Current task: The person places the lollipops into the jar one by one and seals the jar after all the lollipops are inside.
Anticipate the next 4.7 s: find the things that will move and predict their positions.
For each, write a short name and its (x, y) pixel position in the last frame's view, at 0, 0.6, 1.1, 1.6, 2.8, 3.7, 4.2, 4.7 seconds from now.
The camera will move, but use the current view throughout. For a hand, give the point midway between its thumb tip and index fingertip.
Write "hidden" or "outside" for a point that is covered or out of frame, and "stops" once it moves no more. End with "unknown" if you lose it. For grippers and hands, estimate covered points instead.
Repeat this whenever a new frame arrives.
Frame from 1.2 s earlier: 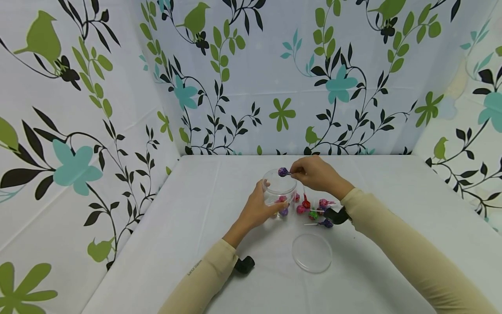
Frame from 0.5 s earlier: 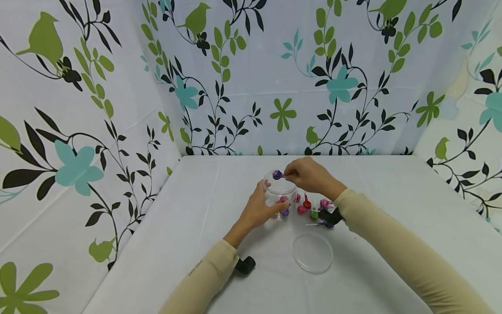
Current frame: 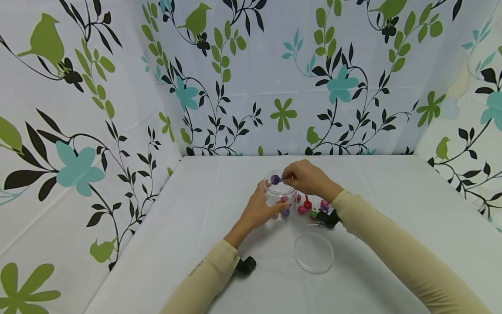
purple lollipop: (275, 180) (272, 197) stops
red lollipop: (307, 205) (307, 205) (307, 205) (307, 205) (310, 203) (310, 198) (310, 194) (311, 190)
right hand: (279, 182) (293, 175) (300, 187) (303, 194) (311, 201) (313, 198) (313, 196) (314, 192)

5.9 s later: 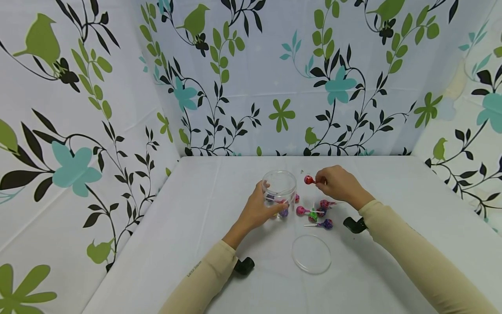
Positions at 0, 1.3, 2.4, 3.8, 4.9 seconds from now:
red lollipop: (308, 180) (299, 169) (278, 174) (285, 199) (285, 199)
right hand: (312, 185) (302, 176) (282, 178) (308, 180) (324, 199)

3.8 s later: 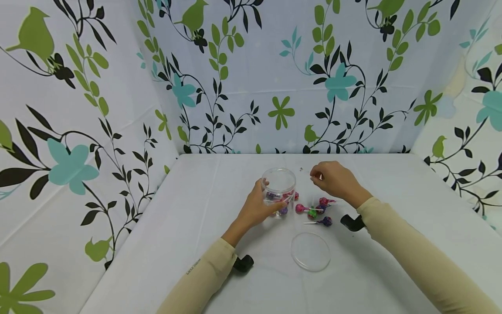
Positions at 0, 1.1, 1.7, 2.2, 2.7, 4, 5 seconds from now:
pink lollipop: (323, 201) (323, 201) (324, 201) (324, 197) (322, 192) (316, 179) (302, 171)
right hand: (307, 179) (323, 198) (325, 204) (325, 200) (324, 197) (317, 183) (306, 174)

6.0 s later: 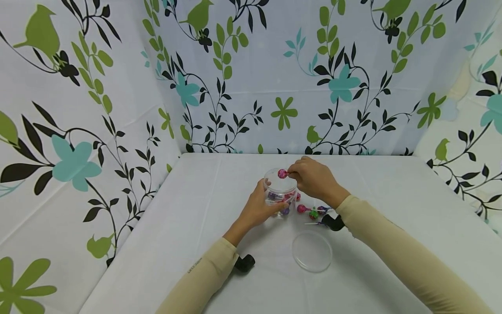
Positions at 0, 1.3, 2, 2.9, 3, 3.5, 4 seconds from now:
right hand: (284, 175) (297, 171) (294, 181) (296, 193) (296, 194) (298, 197) (303, 193)

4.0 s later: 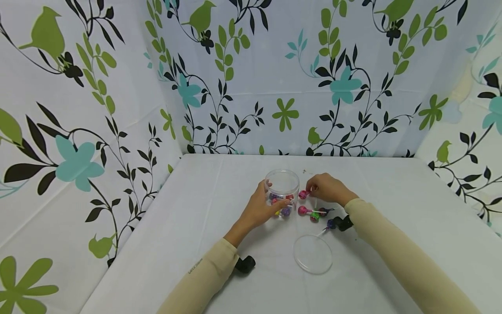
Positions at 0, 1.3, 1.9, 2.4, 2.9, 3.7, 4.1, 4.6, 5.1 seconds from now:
pink lollipop: (303, 194) (305, 180) (305, 173) (299, 170) (289, 170) (277, 174) (274, 176) hidden hidden
right hand: (304, 194) (307, 182) (308, 176) (302, 172) (292, 172) (280, 176) (278, 177) (284, 176) (302, 178)

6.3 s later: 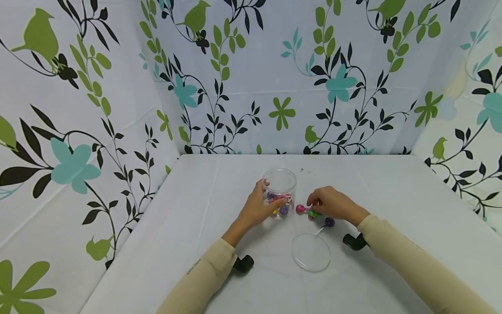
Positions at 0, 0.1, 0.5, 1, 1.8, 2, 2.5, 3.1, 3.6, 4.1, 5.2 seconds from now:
pink lollipop: (300, 209) (300, 209) (301, 208) (303, 203) (307, 189) (307, 184) (304, 176) (295, 173) (286, 173) (278, 175) hidden
right hand: (305, 208) (305, 209) (305, 210) (307, 207) (312, 193) (313, 188) (309, 181) (300, 177) (292, 177) (284, 179) (278, 180)

